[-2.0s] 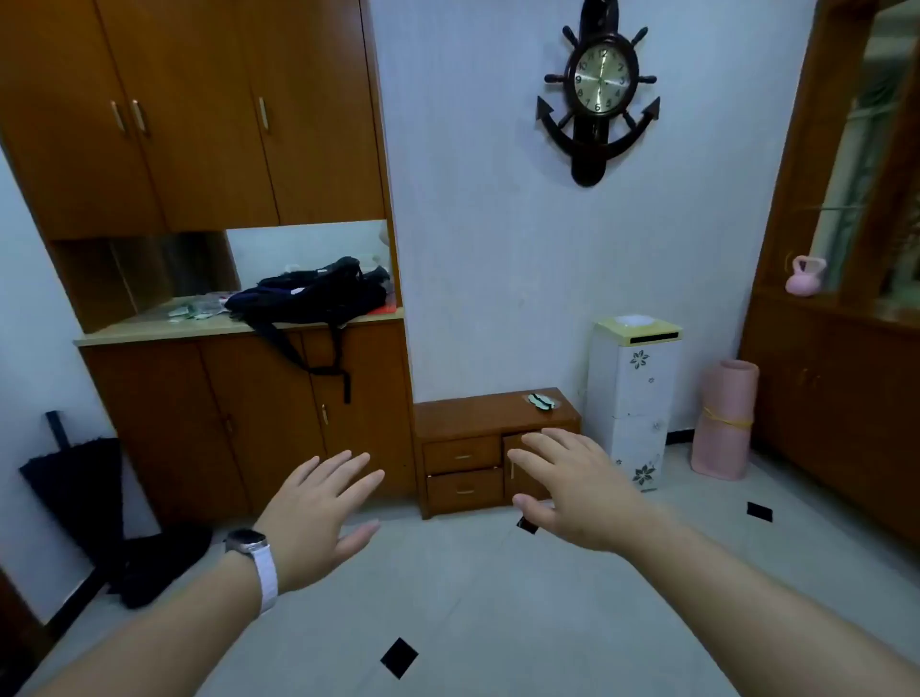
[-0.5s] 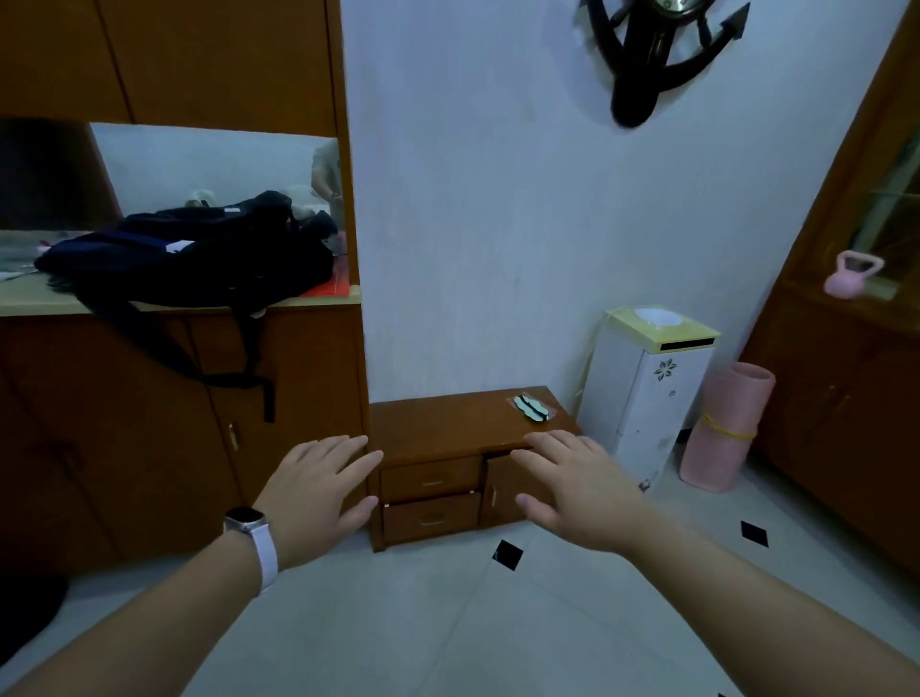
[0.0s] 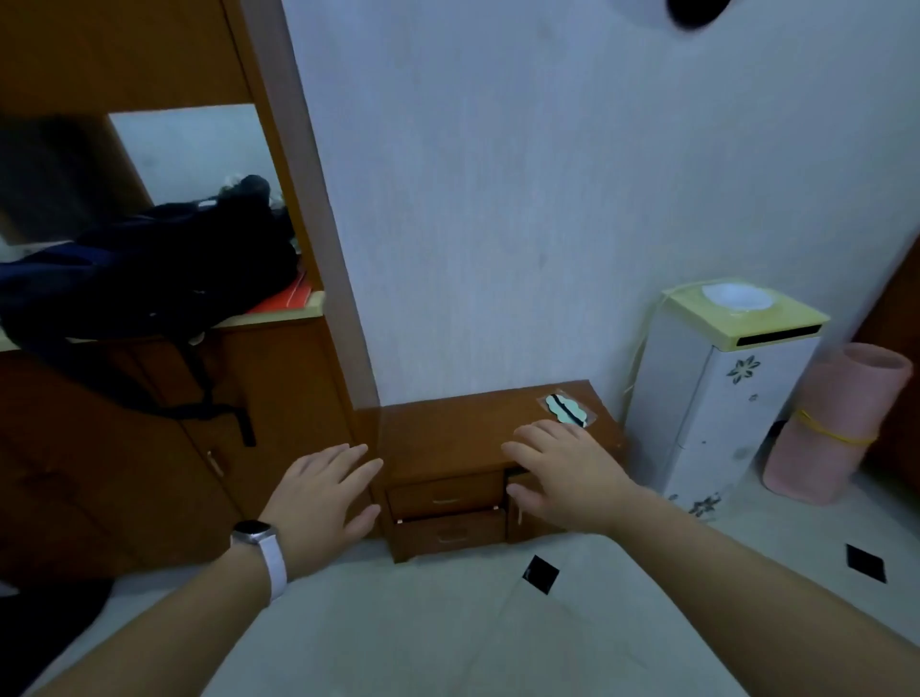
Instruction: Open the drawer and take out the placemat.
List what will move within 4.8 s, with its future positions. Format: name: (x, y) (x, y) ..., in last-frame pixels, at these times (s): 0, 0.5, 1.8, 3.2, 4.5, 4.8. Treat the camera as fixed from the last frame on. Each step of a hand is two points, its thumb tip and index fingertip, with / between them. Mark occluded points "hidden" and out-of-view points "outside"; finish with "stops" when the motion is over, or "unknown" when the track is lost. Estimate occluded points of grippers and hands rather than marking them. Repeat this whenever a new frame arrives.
wooden drawer with brass handle: (446, 497) (446, 497) (446, 497) (452, 506) (448, 517) (448, 517)
left hand: (373, 510)/(370, 476) (392, 450)/(387, 431) (424, 474)/(421, 458) (428, 478)/(425, 458) stops
right hand: (507, 485)/(501, 447) (492, 433)/(485, 409) (453, 490)/(452, 480) (447, 536)/(445, 525) (467, 501)/(462, 490) (475, 507)/(472, 495)

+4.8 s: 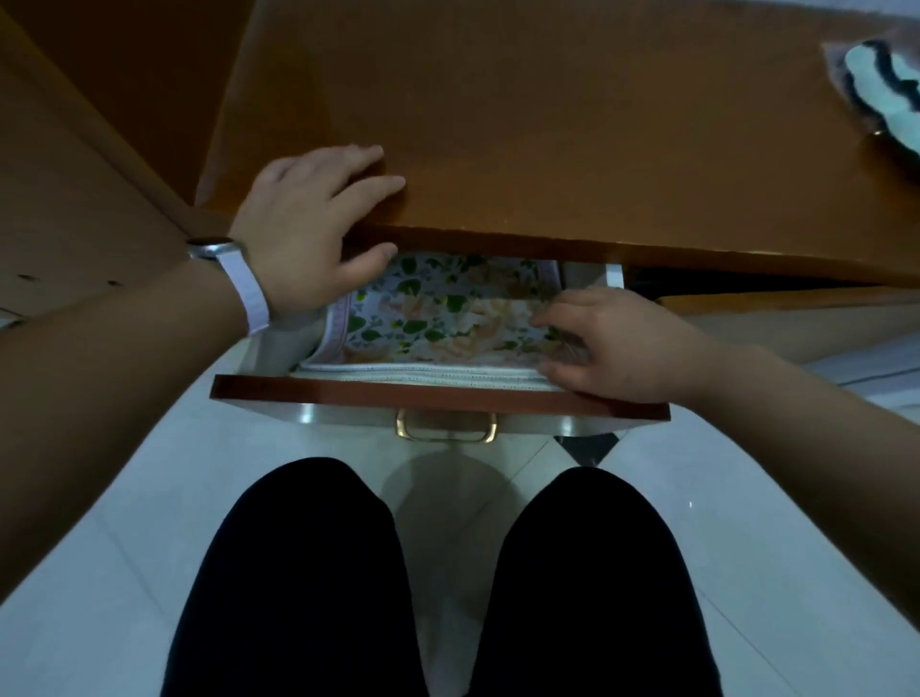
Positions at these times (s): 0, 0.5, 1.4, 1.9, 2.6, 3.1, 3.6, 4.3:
wooden drawer with brass handle: (440, 385) (440, 385) (440, 385) (440, 385) (440, 385) (444, 389) (443, 324) (443, 324)
placemat with peach lilies and green leaves: (446, 309) (452, 307) (446, 314) (445, 320) (442, 329) (438, 357) stops
stack of placemats with pink rose print: (438, 374) (477, 375) (486, 383) (490, 391) (491, 405) (481, 476) (489, 465) (463, 448)
left hand: (392, 247)/(394, 174) (402, 365)/(414, 332) (429, 373)/(423, 339) (446, 377)/(448, 342) (450, 393)/(450, 370) (444, 463)/(435, 451) (444, 435)/(425, 450) (447, 444)/(434, 426)
right hand: (536, 365)/(529, 316) (586, 377)/(558, 330) (580, 390)/(562, 362) (587, 383)/(518, 358) (568, 399)/(519, 375) (558, 476)/(526, 444) (544, 473)/(505, 441) (516, 435)/(511, 423)

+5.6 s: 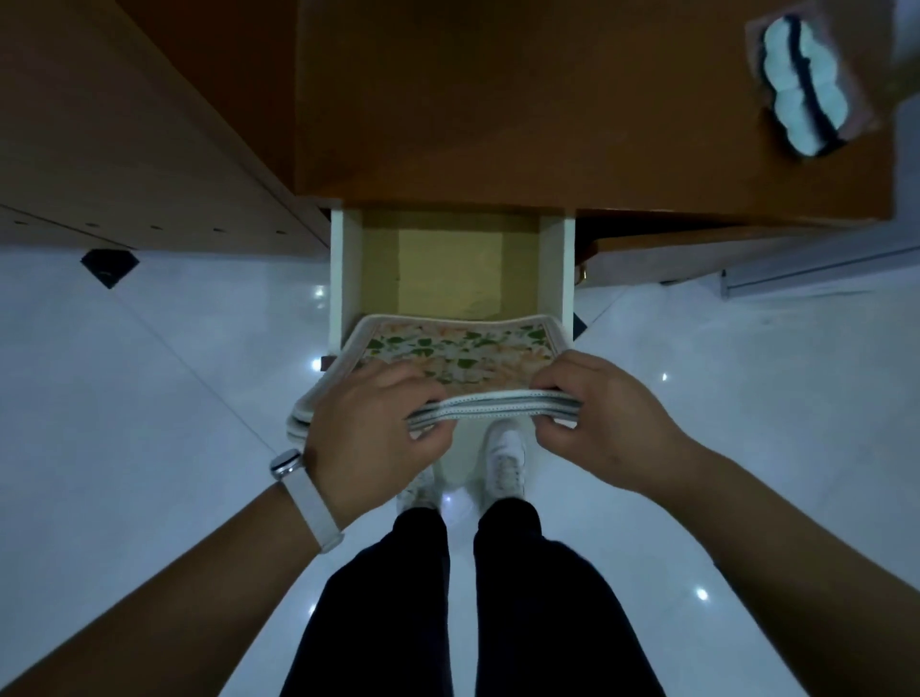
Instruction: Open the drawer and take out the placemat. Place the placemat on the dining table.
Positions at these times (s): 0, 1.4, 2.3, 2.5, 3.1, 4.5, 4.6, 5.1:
placemat with peach lilies and green leaves: (453, 359) (462, 368) (672, 267) (918, 175) hidden hidden hidden hidden
stack of placemats with pink rose print: (474, 411) (460, 488) (548, 533) (598, 542) (560, 566) outside outside outside
left hand: (444, 412)/(446, 398) (392, 401)/(368, 390) (408, 342)/(349, 281) (442, 299)/(367, 188) unknown
right hand: (536, 414)/(528, 397) (539, 409)/(546, 397) (879, 416)/outside outside unknown

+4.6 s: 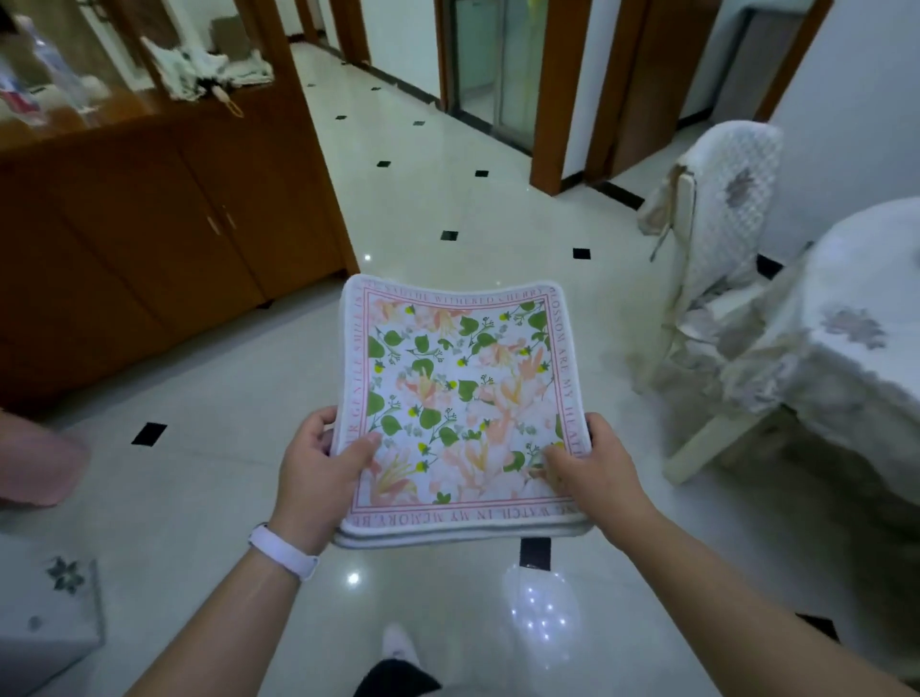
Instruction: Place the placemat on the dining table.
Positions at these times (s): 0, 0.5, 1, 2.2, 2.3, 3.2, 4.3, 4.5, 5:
placemat with peach lilies and green leaves: (461, 404) (579, 308) (722, 310) outside outside (905, 324) (909, 305) outside outside
stack of placemats with pink rose print: (463, 536) (549, 404) (647, 382) (843, 335) (844, 333) (799, 346) stops
left hand: (375, 438)/(358, 419) (513, 307)/(506, 293) (654, 290)/(654, 273) (877, 254)/(882, 247) (884, 254)/(888, 248) (845, 273)/(843, 269) (862, 272)/(865, 272) (890, 281)/(897, 280) outside
right hand: (553, 453)/(558, 434) (648, 358)/(655, 346) (770, 387)/(788, 377) outside outside outside outside outside outside

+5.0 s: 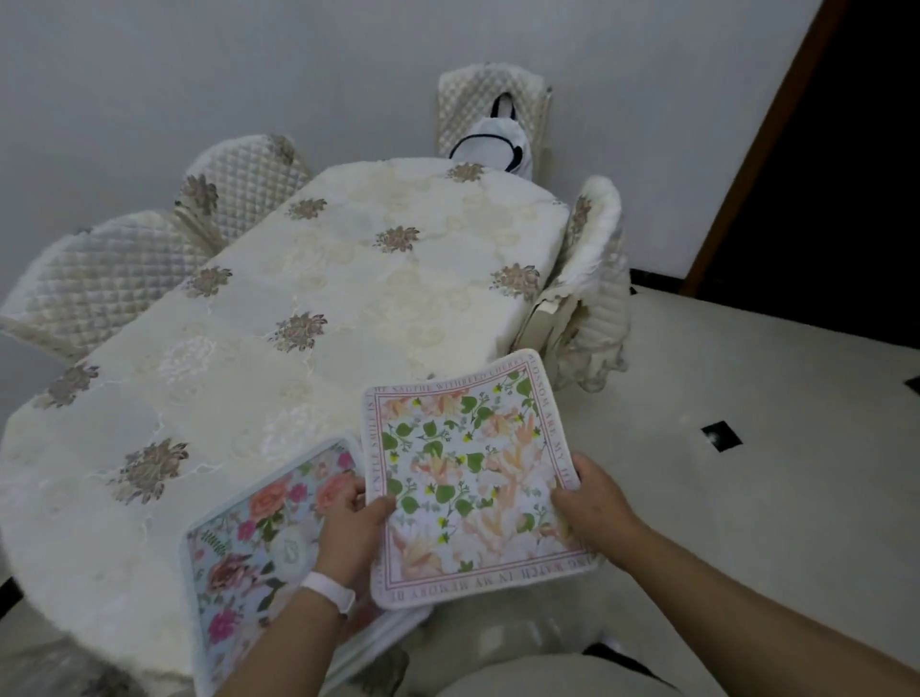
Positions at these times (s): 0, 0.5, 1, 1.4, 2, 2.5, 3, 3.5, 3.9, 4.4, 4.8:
placemat with peach lilies and green leaves: (467, 477) (695, 407) (791, 363) (782, 268) (772, 208) (794, 163) (746, 137) (677, 108) (639, 107) (584, 104) (556, 107)
left hand: (392, 500)/(390, 487) (626, 401)/(619, 395) (715, 345)/(711, 338) (707, 263)/(705, 260) (714, 204)/(713, 201) (751, 162)/(747, 160) (707, 143)/(707, 137) (640, 120)/(638, 118) (608, 118)/(605, 117) (569, 113)/(565, 115) (551, 116)/(548, 116)
right hand: (558, 493)/(547, 471) (804, 447)/(795, 422) (892, 416)/(892, 399) (870, 293)/(868, 279) (848, 219)/(845, 210) (866, 163)/(858, 151) (810, 133)/(802, 123) (729, 98)/(727, 89) (686, 92)/(681, 87) (619, 84)/(611, 83) (580, 87)/(574, 83)

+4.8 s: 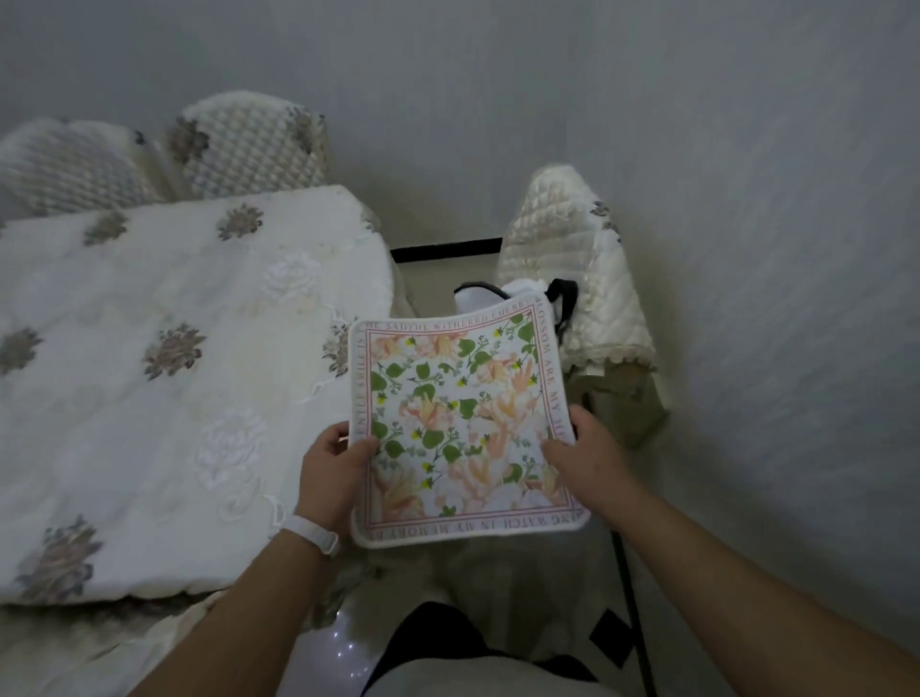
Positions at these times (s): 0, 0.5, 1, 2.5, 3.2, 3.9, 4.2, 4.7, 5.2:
placemat with peach lilies and green leaves: (460, 421) (369, 369) (328, 346) (300, 343) stops
left hand: (373, 438)/(372, 431) (299, 399)/(298, 394) (264, 383)/(261, 377) (294, 398)/(284, 393) (284, 383)/(266, 383) (251, 350)/(212, 349) (237, 353)/(200, 354) (262, 385)/(215, 394) (375, 380)/(336, 369)
right hand: (544, 440)/(540, 421) (432, 353)/(426, 339) (384, 319)/(383, 313) (330, 285)/(331, 281) (310, 335)/(294, 325) (230, 345)/(213, 329) (237, 320)/(227, 298) (315, 303)/(315, 274) (361, 310)/(370, 282)

